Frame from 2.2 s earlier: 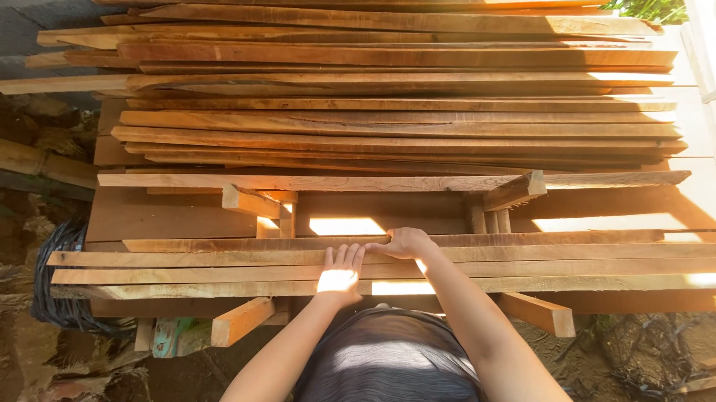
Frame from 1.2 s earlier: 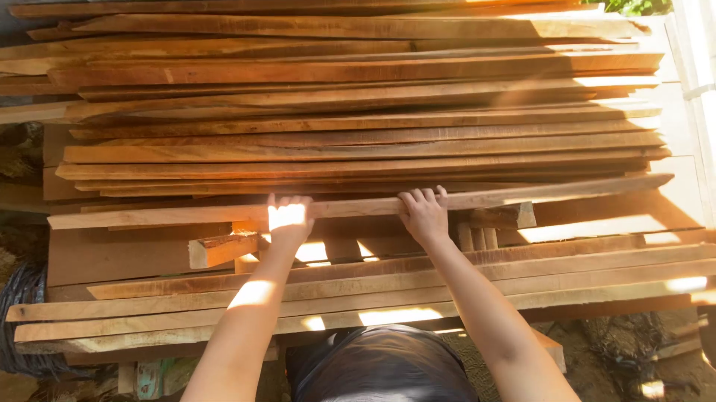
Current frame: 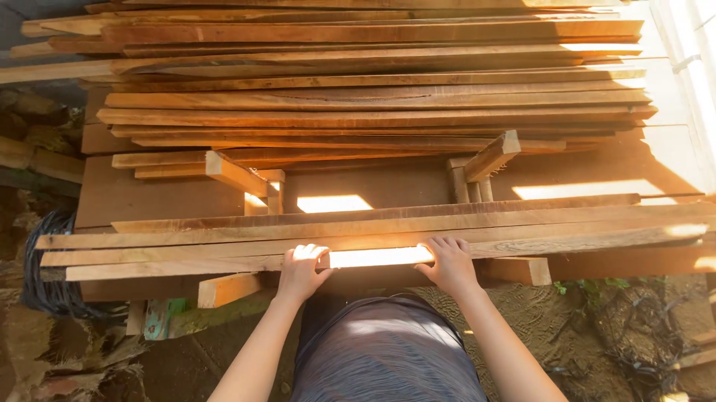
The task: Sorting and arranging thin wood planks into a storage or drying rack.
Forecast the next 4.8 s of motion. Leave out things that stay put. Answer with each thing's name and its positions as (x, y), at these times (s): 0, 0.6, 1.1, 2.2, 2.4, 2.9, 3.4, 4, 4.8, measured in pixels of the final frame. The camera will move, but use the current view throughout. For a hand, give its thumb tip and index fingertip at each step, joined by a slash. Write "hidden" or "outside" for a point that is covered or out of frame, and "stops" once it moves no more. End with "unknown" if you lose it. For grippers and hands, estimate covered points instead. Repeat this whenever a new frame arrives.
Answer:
reddish plank with bark edge: (375, 31) (375, 31) (375, 31) (375, 31) (375, 31) (375, 31) (375, 31) (363, 38) (375, 80)
left hand: (332, 272)/(329, 252) (333, 269)/(329, 249) (338, 272)/(331, 249) (352, 266)/(348, 247) (357, 268)/(354, 240) (375, 231)/(360, 234) (318, 61)/(307, 10) (304, 70)/(299, 28) (332, 54)/(320, 35)
right hand: (416, 268)/(422, 246) (401, 265)/(416, 240) (391, 265)/(405, 242) (370, 233)/(379, 219) (369, 233)/(379, 208) (373, 202)/(385, 205) (392, 66)/(400, 10) (408, 59)/(396, 11) (406, 50)/(415, 30)

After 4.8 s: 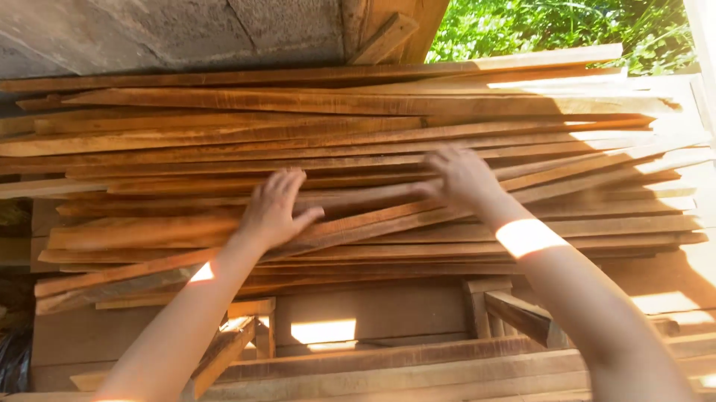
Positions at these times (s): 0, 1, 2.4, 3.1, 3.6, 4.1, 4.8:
long pale wood plank: (296, 182) (296, 182) (296, 182) (296, 182) (307, 177) (306, 186) (319, 215)
reddish plank with bark edge: (375, 219) (375, 211) (393, 296) stops
wide brown wood plank: (364, 199) (392, 263) stops
yellowish tapered wood plank: hidden hidden (362, 186) (362, 188) (363, 189) (364, 194) (384, 226)
left hand: (321, 208)/(305, 174) (339, 237)/(330, 173) (326, 189)/(312, 191) (320, 193)/(314, 183) (323, 195)/(313, 179) (321, 189)/(306, 182) (333, 230)/(316, 214)
right hand: (414, 192)/(424, 163) (437, 218)/(443, 188) (403, 193)/(422, 187) (400, 194)/(416, 183) (390, 184)/(413, 166) (393, 193)/(410, 174) (395, 226)/(416, 202)

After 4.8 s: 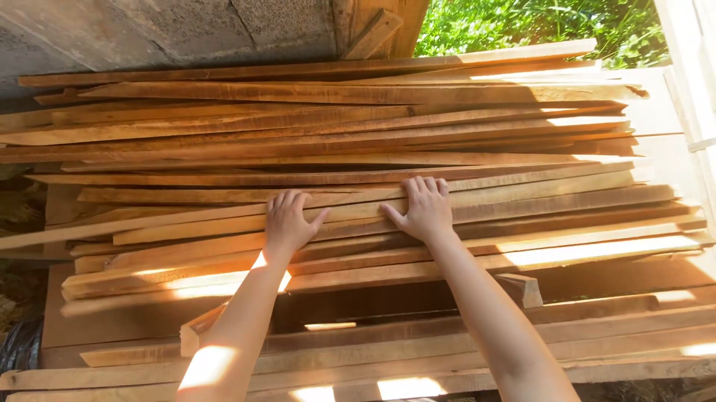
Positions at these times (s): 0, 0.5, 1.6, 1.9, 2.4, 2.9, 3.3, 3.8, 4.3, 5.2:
long pale wood plank: (313, 201) (345, 226) (343, 381) (341, 382) (352, 393) (349, 342) stops
yellowish tapered wood plank: (375, 209) (377, 226) stops
left hand: (327, 215)/(310, 201) (313, 240)/(298, 219) (357, 397)/(348, 374) (361, 399)/(352, 372) outside/(369, 385) (365, 346)/(358, 329) (344, 346)/(339, 338) (349, 364)/(338, 338) (348, 362)/(337, 333) (352, 364)/(327, 326)
right hand: (385, 209)/(405, 187) (411, 237)/(438, 222) (415, 386)/(423, 361) (419, 386)/(422, 362) (415, 400)/(416, 370) (402, 347)/(403, 329) (404, 349)/(406, 331) (405, 349)/(407, 333) (392, 349)/(396, 326) (394, 346)/(401, 333)

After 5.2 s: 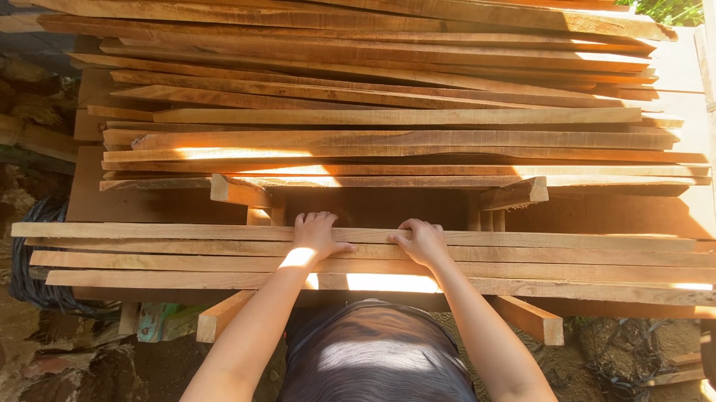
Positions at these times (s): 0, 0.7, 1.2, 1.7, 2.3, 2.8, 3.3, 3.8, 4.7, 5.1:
left hand: (355, 247)/(335, 218) (348, 253)/(337, 231) (349, 253)/(338, 229) (349, 253)/(335, 229) (343, 232)/(330, 222) (333, 222)/(326, 228) (344, 244)/(325, 223) (325, 210)/(314, 236) (336, 215)/(326, 220) (341, 235)/(331, 225)
right hand: (396, 241)/(403, 233) (392, 241)/(394, 234) (389, 241)/(397, 230) (387, 239)/(394, 221) (386, 240)/(395, 226) (388, 239)/(394, 225) (375, 211)/(392, 231) (383, 215)/(398, 238) (379, 217)/(393, 225) (382, 236)/(389, 225)

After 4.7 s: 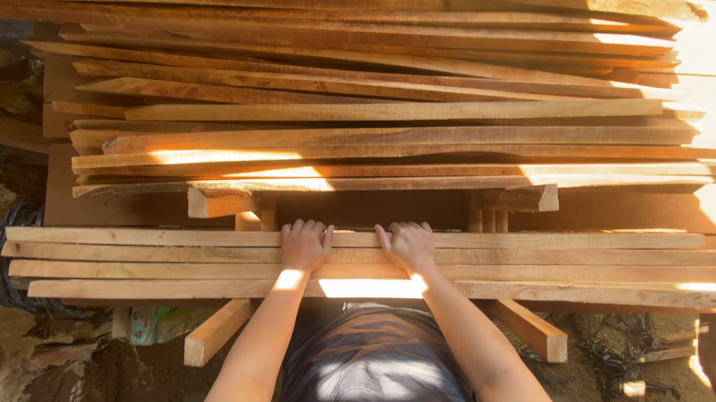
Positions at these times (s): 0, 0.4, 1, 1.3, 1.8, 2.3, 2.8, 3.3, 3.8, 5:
left hand: (332, 228)/(322, 232) (339, 253)/(328, 238) (335, 262)/(329, 242) (338, 261)/(335, 240) (340, 260)/(332, 233) (344, 257)/(325, 227) (341, 261)/(326, 236) stops
right hand: (378, 232)/(393, 237) (381, 253)/(389, 239) (382, 254)/(393, 246) (381, 260)/(381, 245) (380, 254)/(382, 238) (380, 247)/(385, 231) (383, 250)/(385, 240) (377, 252)/(384, 238) (373, 251)/(377, 232) (368, 250)/(370, 236)

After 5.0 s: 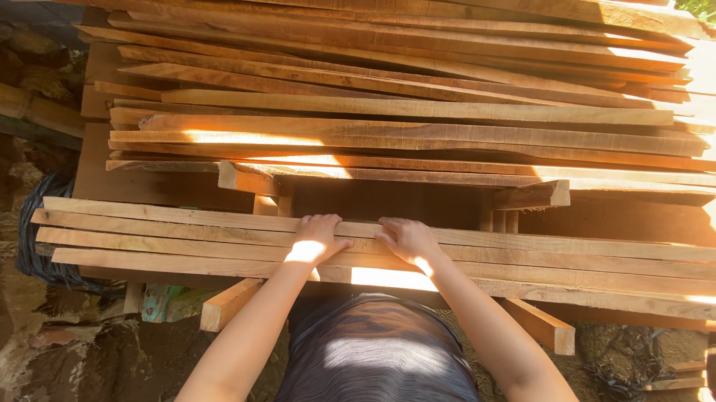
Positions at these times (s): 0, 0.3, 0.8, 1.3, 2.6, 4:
left hand: (352, 244)/(341, 222) (358, 224)/(339, 231) (344, 211)/(330, 232) (376, 296)/(372, 265) (374, 199)/(373, 193) (334, 5)/outside
right hand: (380, 236)/(382, 224) (389, 211)/(406, 234) (401, 217)/(416, 239) (387, 246)/(395, 229) (409, 184)/(411, 175) (443, 26)/(458, 3)

